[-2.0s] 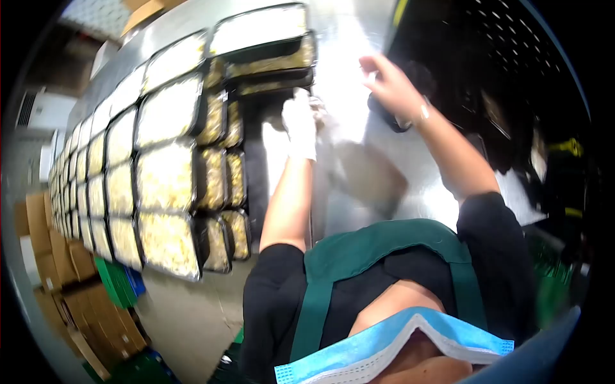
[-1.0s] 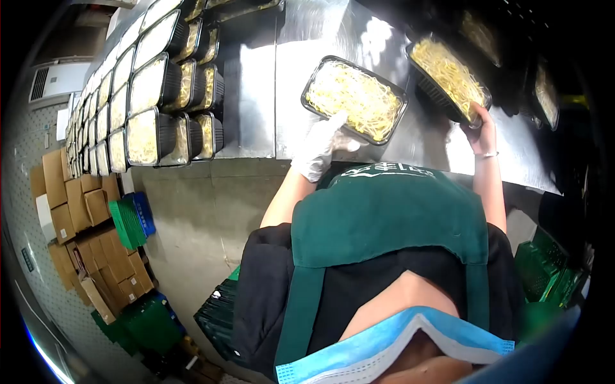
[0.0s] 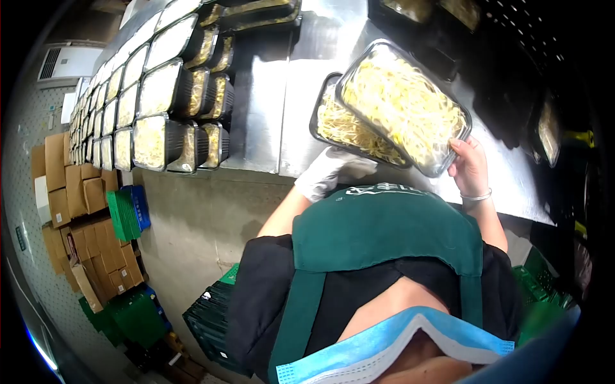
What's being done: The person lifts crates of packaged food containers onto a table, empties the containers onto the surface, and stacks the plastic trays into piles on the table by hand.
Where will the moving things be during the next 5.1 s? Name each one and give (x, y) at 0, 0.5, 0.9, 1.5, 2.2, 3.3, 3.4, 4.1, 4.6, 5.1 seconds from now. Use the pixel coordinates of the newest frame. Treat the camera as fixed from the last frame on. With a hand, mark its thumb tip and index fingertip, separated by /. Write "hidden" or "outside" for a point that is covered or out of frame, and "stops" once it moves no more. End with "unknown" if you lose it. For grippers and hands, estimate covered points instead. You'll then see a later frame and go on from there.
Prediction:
black tray of bean sprouts: (348, 127) (259, 54) (249, 48) (278, 30) stops
black tray of bean sprouts: (329, 103) (280, 67) (265, 61) (294, 42) stops
black tray of bean sprouts: (404, 106) (238, 25) (236, 19) (230, 20) stops
black tray of bean sprouts: hidden hidden hidden (456, 73) (457, 169) hidden hidden (269, 118) (292, 89) (292, 89)
black tray of bean sprouts: (548, 132) (548, 132) (548, 132) (548, 132) (537, 139) (424, 151) (380, 156) (266, 104) (256, 87) (256, 87)
black tray of bean sprouts: hidden hidden hidden hidden hidden (507, 131) (442, 148) (222, 78) (217, 71) (217, 71)
black tray of bean sprouts: hidden hidden hidden hidden hidden hidden hidden hidden (505, 124) (430, 130)
left hand: (362, 156)/(368, 158) (270, 66)/(278, 66) (262, 55)/(271, 56) (396, 103)/(408, 118) (460, 132)/(454, 126) (405, 189)/(404, 192) (403, 184)/(407, 185) (250, 118)/(264, 112) (344, 136)/(353, 144) (432, 148)/(432, 151)
right hand: (458, 133)/(454, 139) (280, 8)/(294, 10) outside (476, 79)/(478, 72) (548, 190)/(546, 186) (518, 176)/(515, 185) (485, 172)/(481, 180) (266, 74)/(277, 86) (512, 108)/(525, 113) (525, 78)/(522, 77)

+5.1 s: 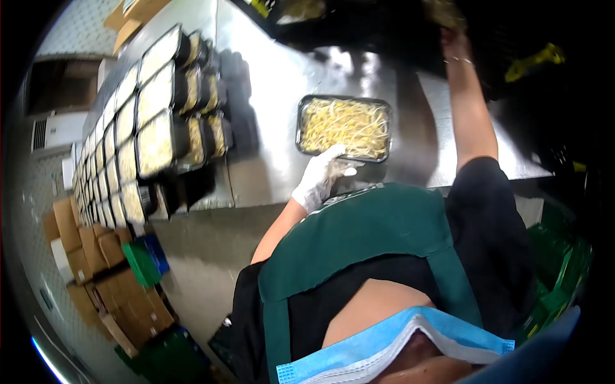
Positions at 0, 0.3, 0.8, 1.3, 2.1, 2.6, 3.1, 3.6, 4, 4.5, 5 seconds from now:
black tray of bean sprouts: (344, 128) (328, 141) (246, 191) (238, 188) (224, 183) stops
black tray of bean sprouts: (445, 13) (352, 95) (204, 205) (189, 196) (202, 192) stops
black tray of bean sprouts: (301, 10) (298, 8) (293, 4) (222, 180) (164, 197) stops
black tray of bean sprouts: outside outside outside outside outside (306, 131) (301, 134) (296, 138) (296, 138) hidden hidden
black tray of bean sprouts: hidden hidden hidden hidden hidden (391, 3) (302, 133) (278, 81) (273, 83) (242, 69) (279, 136)
black tray of bean sprouts: hidden hidden hidden hidden hidden hidden hidden (454, 29) (311, 151) (273, 141) hidden
left hand: (340, 147)/(350, 147) (331, 153)/(341, 152) (217, 216)/(222, 210) (210, 216)/(214, 210) (233, 223)/(260, 228) (317, 147)/(328, 145) (299, 177)/(310, 159) (242, 97)/(243, 104) (283, 163)/(293, 158) (276, 170)/(294, 180) (249, 168)/(253, 159)
right hand: (452, 23)/(448, 24) (417, 110)/(422, 118) (308, 10)/(305, 20) (237, 122)/(236, 114) outside (378, 10)/outside (358, 100)/(354, 100) (450, 37)/(469, 24) (337, 117)/(331, 121) (266, 54)/(276, 47) outside

